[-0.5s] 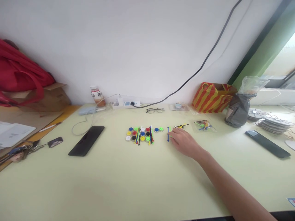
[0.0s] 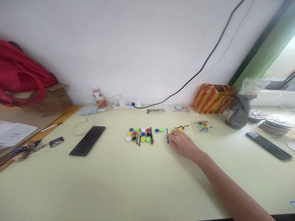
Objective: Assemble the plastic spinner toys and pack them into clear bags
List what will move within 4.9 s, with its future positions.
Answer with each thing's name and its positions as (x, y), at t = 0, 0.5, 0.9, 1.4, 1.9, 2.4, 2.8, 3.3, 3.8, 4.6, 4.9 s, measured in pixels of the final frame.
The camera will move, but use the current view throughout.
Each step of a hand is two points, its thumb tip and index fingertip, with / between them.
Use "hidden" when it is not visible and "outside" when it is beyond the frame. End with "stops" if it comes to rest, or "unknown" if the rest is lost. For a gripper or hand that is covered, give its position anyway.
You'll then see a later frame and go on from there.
blue spinner arrow: (167, 136) (165, 146) (163, 142) (172, 131) (158, 149) (155, 151) (156, 152) (158, 153) stops
blue round spinner base: (157, 131) (157, 131) (156, 135) (155, 141) (156, 150) (156, 149) (156, 150) (158, 152) (157, 149) (157, 151) (158, 151)
right hand: (171, 140)/(170, 143) (169, 142)/(168, 146) (170, 142)/(169, 146) (174, 134)/(175, 137) (163, 149)/(160, 151) (162, 153)/(162, 154) (161, 153)/(164, 153) (162, 152)/(162, 146) (168, 147)/(164, 137) (161, 153)/(163, 155) (163, 155)/(161, 156)

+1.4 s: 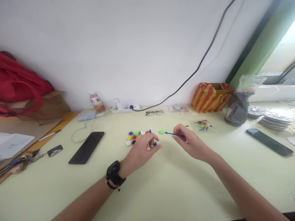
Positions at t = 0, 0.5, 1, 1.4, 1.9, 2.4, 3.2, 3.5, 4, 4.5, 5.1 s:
blue spinner arrow: (172, 134) (159, 153) (156, 155) (157, 156) (158, 157) (159, 153) (159, 156) (159, 155) (177, 134) (178, 133) hidden
blue round spinner base: (155, 144) (156, 154) (157, 152) (157, 154) (158, 156) (157, 152) (158, 154) (159, 155) (178, 136) (178, 134) hidden
green spinner arrow: hidden (171, 133) (171, 133) (171, 133) (171, 133) (171, 133) (171, 133) (171, 133) (171, 133) (171, 133) (168, 142)
left hand: (161, 146)/(159, 144) (161, 159)/(162, 152) (159, 158)/(162, 151) (158, 159)/(161, 153) (159, 160)/(160, 157) (158, 155)/(156, 151) (159, 158)/(157, 153) (159, 155)/(158, 153) (160, 155)/(160, 156) (160, 157)/(161, 158) (160, 160)/(160, 162)
right hand: (174, 137)/(175, 139) (164, 152)/(160, 154) (162, 156)/(163, 157) (162, 156)/(165, 156) (162, 155)/(163, 149) (168, 149)/(164, 140) (162, 156)/(164, 159) (164, 159)/(162, 159) (180, 138)/(181, 141) (176, 139)/(172, 138) (174, 140)/(174, 144)

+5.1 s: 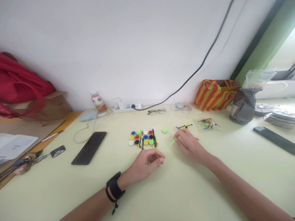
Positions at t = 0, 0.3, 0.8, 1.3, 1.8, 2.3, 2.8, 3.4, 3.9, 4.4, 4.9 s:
green spinner arrow: (173, 142) hidden hidden hidden (168, 161) (177, 141) (161, 154) (161, 155) (163, 157) (166, 160) (162, 152)
green round spinner base: (165, 131) (165, 131) (165, 131) (165, 140) (162, 161) (162, 159) (162, 154) (161, 154) (161, 158) (165, 157) (161, 152)
left hand: (165, 160)/(164, 162) (165, 162)/(164, 163) (165, 162)/(165, 164) (162, 157)/(162, 155) (165, 164)/(163, 162) (167, 164)/(164, 159) (165, 159)/(165, 153) (164, 158)/(166, 154) (163, 162)/(165, 159) (164, 160)/(164, 154) (162, 154)/(160, 150)
right hand: (178, 139)/(178, 143) (181, 137)/(179, 139) (178, 137)/(173, 139) (179, 145)/(177, 148) (177, 163)/(176, 166) (175, 138)/(170, 145) (168, 154)/(165, 153) (167, 157)/(164, 154) (167, 157)/(166, 152) (169, 150)/(166, 139) (171, 150)/(174, 158)

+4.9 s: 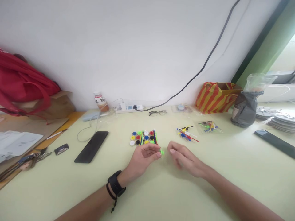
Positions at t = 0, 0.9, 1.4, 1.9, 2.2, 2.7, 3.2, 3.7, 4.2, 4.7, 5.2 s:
red plastic spinner: (189, 138) (188, 141) (187, 142) (176, 165) (176, 161) (177, 165) stops
blue spinner arrow: (183, 134) (181, 138) (180, 140) (163, 166) (164, 161) stops
blue round spinner base: (183, 135) (181, 138) (180, 140) (163, 166) (164, 162) stops
green spinner arrow: (163, 152) (162, 152) (162, 168) (159, 168) (157, 163) stops
green round spinner base: (162, 152) (162, 153) (162, 168) (159, 169) (157, 163) stops
yellow plastic spinner: (184, 131) (177, 136) (175, 139) (161, 161) (159, 158) stops
black plastic spinner: (187, 128) (187, 128) (177, 143) (167, 159) (166, 156) stops
white plastic spinner: (188, 133) hidden hidden (169, 163) (170, 160) stops
clear plastic bag: hidden hidden hidden hidden hidden hidden (177, 118) (164, 134) (161, 132) (157, 116) (154, 116)
left hand: (162, 155)/(160, 150) (162, 154)/(161, 150) (168, 174)/(166, 167) (169, 176)/(168, 158) (165, 168)/(168, 155) (161, 136)/(162, 133) (158, 120)/(159, 112) (153, 118)/(152, 121) (153, 118)/(151, 119) (140, 104)/(141, 110) (140, 103)/(145, 106)
right hand: (171, 151)/(174, 159) (176, 142)/(175, 135) (178, 143)/(173, 136) (167, 172)/(161, 158) (170, 169)/(164, 155) (184, 128)/(183, 123) (181, 114)/(181, 110) (161, 118)/(161, 113) (161, 126)/(158, 121) (169, 111)/(171, 107) (164, 108)/(165, 113)

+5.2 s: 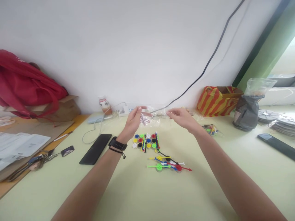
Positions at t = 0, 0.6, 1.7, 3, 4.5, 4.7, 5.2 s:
yellow plastic spinner: (159, 158) (159, 158) (159, 158) (159, 158) (173, 146) (173, 139) (165, 125)
clear plastic bag: (156, 119) (157, 119) (158, 121) (157, 123) (154, 127) stops
left hand: (142, 107)/(148, 109) (143, 107)/(148, 104) (153, 112)/(160, 110) (155, 131)/(156, 111) (153, 133)/(154, 117) (153, 134)/(156, 118) (158, 135)/(163, 120)
right hand: (166, 112)/(167, 116) (172, 107)/(167, 112) (179, 123)/(163, 118) (164, 113)/(163, 118) (181, 141)/(180, 142) (180, 134)/(178, 135) (173, 118)/(173, 118)

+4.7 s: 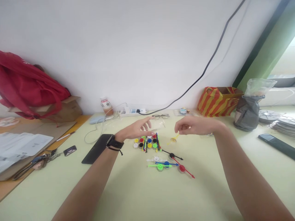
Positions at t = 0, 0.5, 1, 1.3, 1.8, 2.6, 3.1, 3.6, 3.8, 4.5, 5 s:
yellow plastic spinner: (174, 139) (166, 125) (149, 134) (148, 135) (147, 135) (148, 135) (149, 135) (150, 133) (145, 126) (148, 128) (149, 127)
black plastic spinner: (172, 155) (172, 155) (172, 155) (172, 155) (175, 131) (160, 124) (157, 131) (155, 131) (147, 124) (150, 124) (152, 126)
white plastic spinner: (157, 160) (157, 160) (157, 160) (157, 160) (157, 160) (157, 160) (157, 160) (157, 160) (157, 160) (157, 149) (176, 111)
clear plastic bag: (156, 127) (155, 128) (155, 129) (155, 129) (155, 129) (156, 130) (158, 127) (158, 121) (151, 117) (154, 118) (156, 120)
left hand: (154, 134)/(157, 119) (159, 135)/(164, 120) (156, 129)/(163, 122) (155, 127)/(163, 122) (154, 128)/(162, 123) (158, 133)/(166, 123) (156, 130)/(165, 122) (154, 121)/(161, 130) (148, 118)/(152, 121) (155, 127)/(154, 124) (157, 132)/(156, 129)
right hand: (181, 134)/(179, 135) (174, 119)/(173, 118) (176, 134)/(174, 135) (170, 155)/(168, 150) (178, 129)/(177, 131) (164, 119)/(164, 120) (164, 116)/(163, 125) (172, 114)/(169, 114) (171, 131)/(170, 132) (157, 151)/(160, 149) (181, 107)/(179, 111)

